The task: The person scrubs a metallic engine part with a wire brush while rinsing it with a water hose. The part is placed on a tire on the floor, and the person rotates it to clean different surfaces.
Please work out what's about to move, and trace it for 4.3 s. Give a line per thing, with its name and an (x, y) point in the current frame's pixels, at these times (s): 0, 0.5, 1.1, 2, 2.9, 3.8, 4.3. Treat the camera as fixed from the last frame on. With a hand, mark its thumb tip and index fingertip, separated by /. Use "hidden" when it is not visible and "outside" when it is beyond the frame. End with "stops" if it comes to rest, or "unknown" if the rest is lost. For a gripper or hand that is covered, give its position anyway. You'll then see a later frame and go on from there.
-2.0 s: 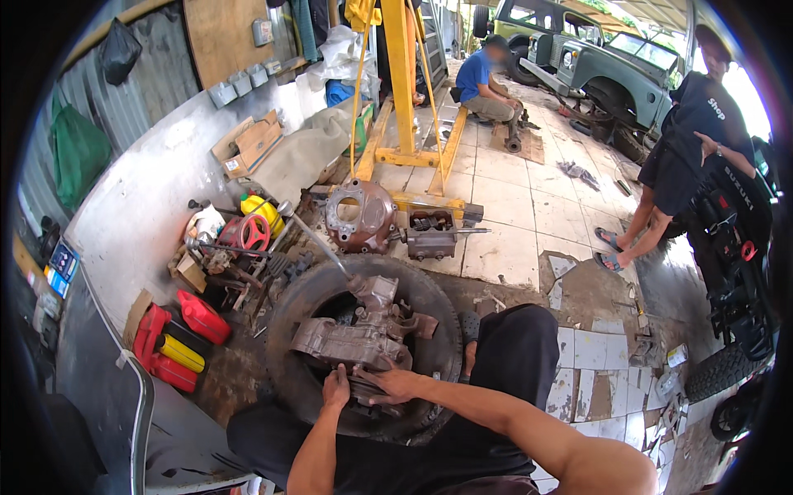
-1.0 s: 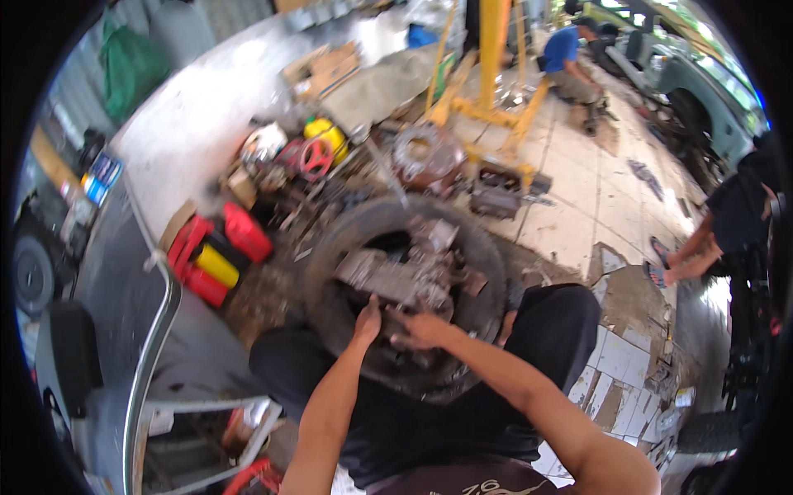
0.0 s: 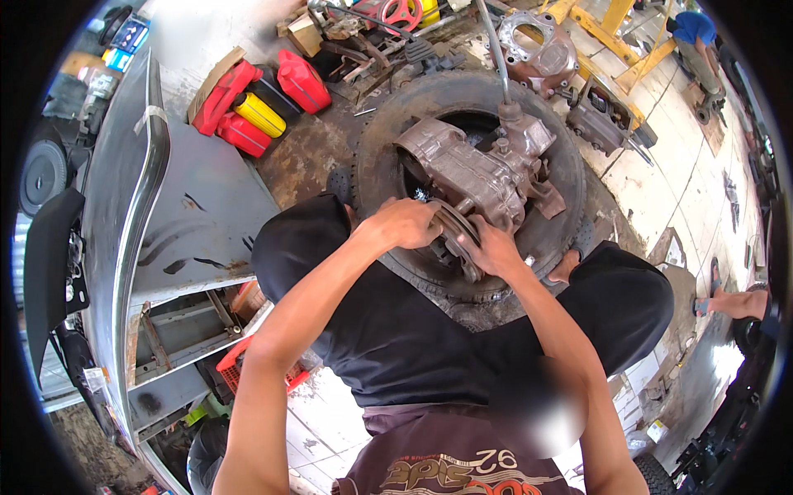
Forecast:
flat rusty metal bracket: (468, 224) (464, 222) (463, 222) (487, 240) (482, 239) (462, 214) hidden
left hand: (440, 229)/(435, 211) (447, 223)/(440, 205) (443, 214)/(438, 195) (450, 209)/(446, 189) (448, 212)/(443, 193) (447, 209)/(443, 194) (440, 198)/(431, 193)
right hand: (458, 236)/(472, 221) (458, 228)/(481, 220) (454, 235)/(480, 222) (493, 248)/(494, 236) (480, 227)/(480, 234) (464, 210)/(470, 206) (459, 202)/(474, 194)

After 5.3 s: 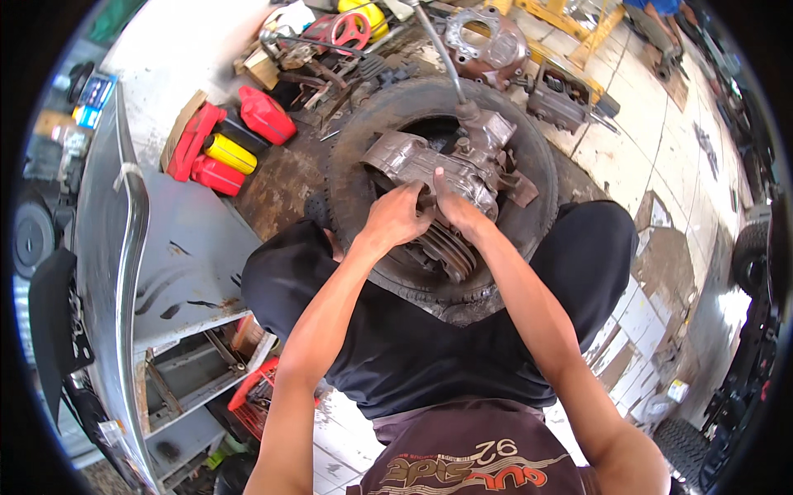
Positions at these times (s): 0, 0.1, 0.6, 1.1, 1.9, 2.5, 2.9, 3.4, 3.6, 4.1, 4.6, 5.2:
left hand: (432, 210)/(424, 194) (439, 215)/(429, 200) (426, 208)/(424, 199) (443, 220)/(427, 205) (435, 219)/(424, 206) (436, 212)/(422, 201) (443, 213)/(433, 206) (444, 215)/(438, 204) (441, 219)/(428, 204) (423, 214)/(412, 203) (440, 218)/(424, 206) (429, 213)/(424, 208)
right hand: (434, 171)/(431, 190) (445, 164)/(427, 187) (448, 220)/(448, 214) (472, 207)/(492, 195) (460, 201)/(480, 191) (457, 201)/(484, 188) (457, 208)/(492, 193) (452, 210)/(490, 189) (458, 209)/(491, 194) (466, 214)/(479, 191) (471, 219)/(487, 196) (471, 217)/(486, 194)

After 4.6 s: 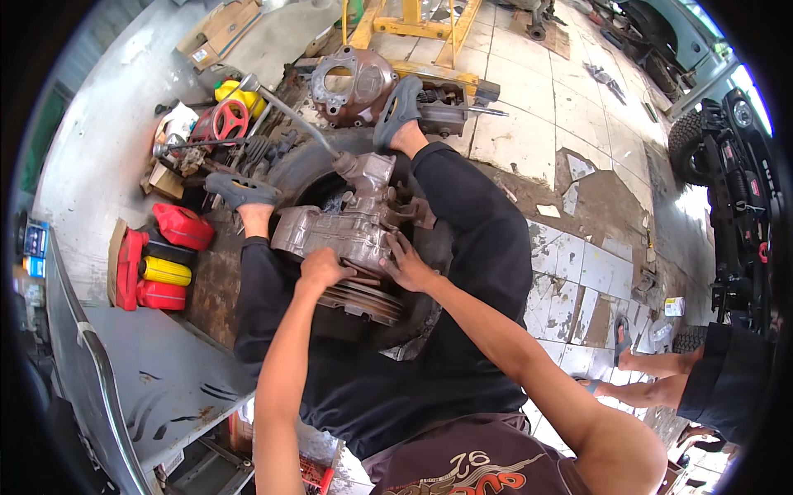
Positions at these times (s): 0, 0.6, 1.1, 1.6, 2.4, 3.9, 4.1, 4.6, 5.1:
flat rusty metal bracket: (361, 273) (347, 271) (357, 274) (360, 275) (356, 276) (355, 274) (343, 275) (353, 270) (365, 270)
left hand: (353, 274)/(336, 269) (340, 275)/(336, 270) (348, 275)/(335, 270) (352, 277)/(334, 267) (347, 277)/(330, 271) (346, 274)/(331, 270) (336, 277)/(324, 277) (348, 271)/(330, 266) (348, 274)/(338, 268)
right hand: (381, 262)/(390, 234) (381, 261)/(388, 233) (378, 260)/(389, 235) (375, 264)/(387, 237) (372, 269)/(385, 238) (366, 264)/(385, 232) (356, 262)/(379, 233) (360, 258)/(386, 233) (364, 262)/(380, 251)

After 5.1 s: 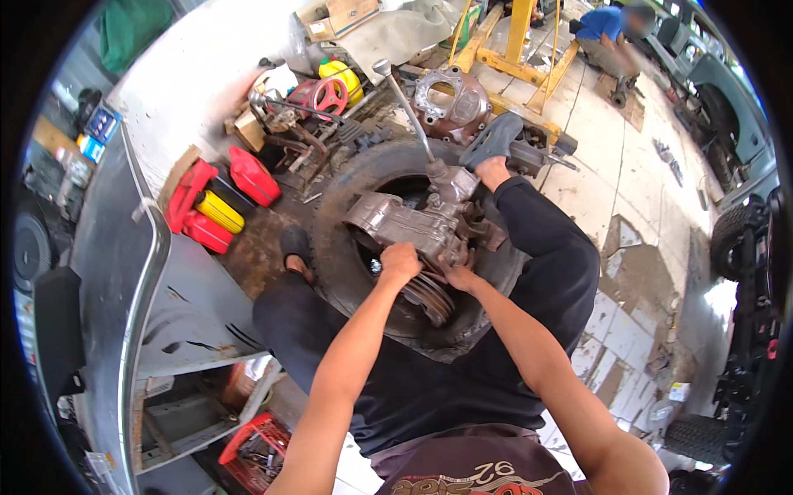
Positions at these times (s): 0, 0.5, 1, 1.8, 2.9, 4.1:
flat rusty metal bracket: (431, 269) (436, 270) (422, 268) (410, 264) stops
left hand: (417, 265)/(409, 258) (429, 267)/(410, 255) (413, 263)/(403, 263) (372, 256)/(363, 241) (390, 257)/(382, 236) (391, 262)/(389, 246)
right hand: (433, 261)/(447, 258) (440, 261)/(468, 246) (436, 265)/(462, 246) (416, 271)/(447, 229) (417, 265)/(456, 226) (415, 263)/(455, 224)

